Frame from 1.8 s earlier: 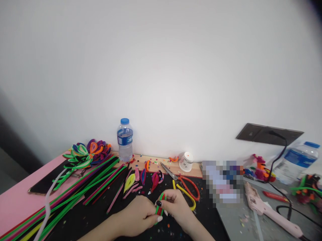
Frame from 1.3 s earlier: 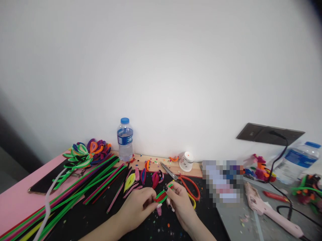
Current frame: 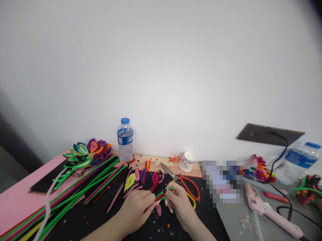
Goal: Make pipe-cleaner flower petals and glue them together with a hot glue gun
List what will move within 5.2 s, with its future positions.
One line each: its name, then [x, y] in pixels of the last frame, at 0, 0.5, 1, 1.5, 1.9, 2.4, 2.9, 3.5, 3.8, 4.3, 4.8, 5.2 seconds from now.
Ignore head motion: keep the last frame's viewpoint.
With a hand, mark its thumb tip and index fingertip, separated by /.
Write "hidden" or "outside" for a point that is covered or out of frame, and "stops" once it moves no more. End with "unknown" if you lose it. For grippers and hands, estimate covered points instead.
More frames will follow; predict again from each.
green and red pipe-cleaner petal: [161, 196] [160, 196] [159, 194] [159, 197] [159, 196] [158, 195] [158, 198] [158, 200] [158, 199] [159, 203] [158, 205] [155, 208]
left hand: [154, 199]/[150, 208] [157, 202]/[154, 201] [155, 195]/[156, 207] [156, 199]/[155, 209] [156, 197]/[151, 210] [156, 196]/[151, 211] [156, 200]/[153, 212] [158, 202]/[157, 214] [157, 200]/[153, 215] [154, 203]/[154, 212] [153, 203]/[153, 213] [161, 200]/[158, 217]
right hand: [164, 188]/[167, 194] [166, 186]/[167, 193] [161, 191]/[163, 196] [158, 194]/[163, 202] [159, 193]/[165, 198] [161, 190]/[161, 197] [159, 192]/[162, 199] [159, 193]/[163, 201] [160, 191]/[163, 200] [159, 195]/[165, 211] [159, 196]/[164, 208] [159, 195]/[162, 208]

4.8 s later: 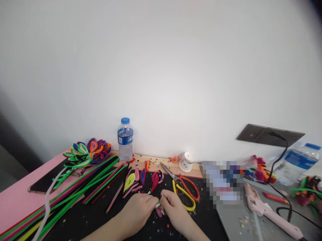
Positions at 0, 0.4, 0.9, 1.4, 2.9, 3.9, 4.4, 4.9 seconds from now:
green and red pipe-cleaner petal: [157, 205] [155, 208] [147, 214] [154, 191] [148, 185] [146, 183] stops
scissors with red and yellow handles: [180, 183] [180, 183] [180, 183] [180, 183] [176, 189] [165, 198] stops
left hand: [153, 203]/[153, 213] [160, 200]/[157, 217] [161, 202]/[155, 215] [156, 190]/[154, 203] [150, 181]/[151, 191] [147, 181]/[146, 195] [148, 182]/[147, 196] [150, 181]/[148, 194]
right hand: [158, 196]/[164, 208] [159, 195]/[162, 208] [161, 198]/[162, 212] [172, 189]/[168, 191] [172, 192]/[179, 195] [165, 205]/[170, 199] [163, 206]/[168, 200] [166, 204]/[173, 204]

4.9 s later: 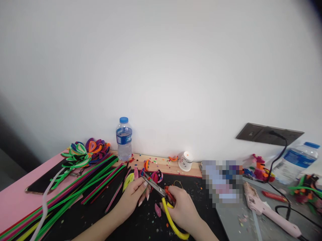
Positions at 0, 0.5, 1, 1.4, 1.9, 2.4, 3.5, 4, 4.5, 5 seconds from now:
green and red pipe-cleaner petal: [144, 185] [140, 193] [144, 182] [143, 183] [144, 183] [145, 187] [142, 194] [142, 184] stops
left hand: [149, 181]/[147, 193] [148, 188]/[143, 198] [149, 185]/[149, 176] [146, 183]/[148, 185] [145, 183]/[149, 187] [150, 181]/[148, 191] [146, 185]/[146, 188] [143, 184]/[147, 180] [144, 183]/[147, 182] [146, 181]/[146, 191]

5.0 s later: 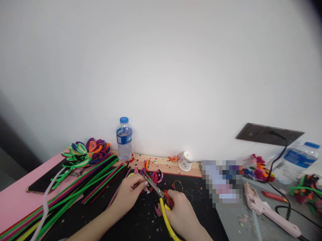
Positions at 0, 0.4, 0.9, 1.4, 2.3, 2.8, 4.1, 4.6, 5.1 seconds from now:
green and red pipe-cleaner petal: [142, 185] [140, 193] [138, 201] [142, 192] [143, 191] [144, 192] [160, 195] [160, 197] [160, 198]
scissors with red and yellow handles: [164, 197] [167, 198] [168, 202] [165, 196] [167, 196] [167, 194] [177, 182] stops
left hand: [147, 181]/[147, 190] [150, 184]/[149, 189] [149, 190]/[146, 190] [148, 181]/[145, 185] [151, 184]/[150, 187] [152, 185]/[149, 190] [158, 195]/[157, 195] [160, 198]/[158, 205] [160, 199]/[158, 208]
right hand: [165, 207]/[169, 209] [167, 206]/[174, 208] [168, 212]/[175, 208] [164, 212]/[172, 203] [169, 203]/[173, 204] [174, 197]/[173, 201] [164, 197]/[164, 207] [168, 192]/[168, 202] [168, 193]/[168, 204]

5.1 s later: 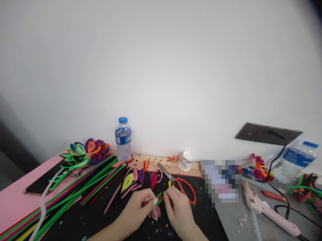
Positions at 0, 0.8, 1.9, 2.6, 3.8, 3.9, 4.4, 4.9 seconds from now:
green and red pipe-cleaner petal: [159, 198] [157, 203] [163, 202] [162, 198] [146, 177] stops
black pipe cleaner: [119, 187] [119, 187] [119, 187] [119, 187] [119, 187] [119, 187] [126, 173] [125, 172]
left hand: [160, 199]/[157, 208] [160, 200]/[155, 210] [160, 211]/[159, 213] [161, 204]/[157, 210] [161, 221]/[149, 231] [159, 216]/[150, 227] [132, 173]/[132, 173] [123, 173]/[128, 170]
right hand: [167, 194]/[167, 205] [163, 196]/[164, 208] [161, 200]/[166, 212] [165, 195]/[167, 206] [167, 193]/[168, 206] stops

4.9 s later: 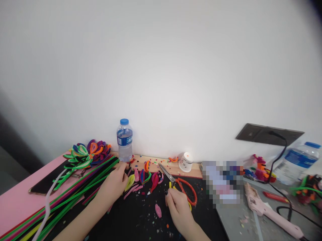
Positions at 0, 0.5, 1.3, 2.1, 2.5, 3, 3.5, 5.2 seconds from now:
black pipe cleaner: [126, 173] [125, 171] [158, 199] [166, 205] [170, 205] [171, 200] [175, 200] [112, 190]
left hand: [125, 174]/[130, 171] [127, 171]/[130, 170] [157, 195]/[151, 190] [150, 184]/[147, 194] [152, 189]/[149, 202] [152, 189]/[149, 199] [156, 194]/[154, 195] [118, 169]/[118, 170]
right hand: [168, 191]/[170, 206] [168, 191]/[170, 206] [162, 204]/[163, 215] [160, 204]/[164, 215] [162, 198]/[165, 215] [163, 195]/[166, 210] [163, 194]/[168, 208] [168, 189]/[161, 207]

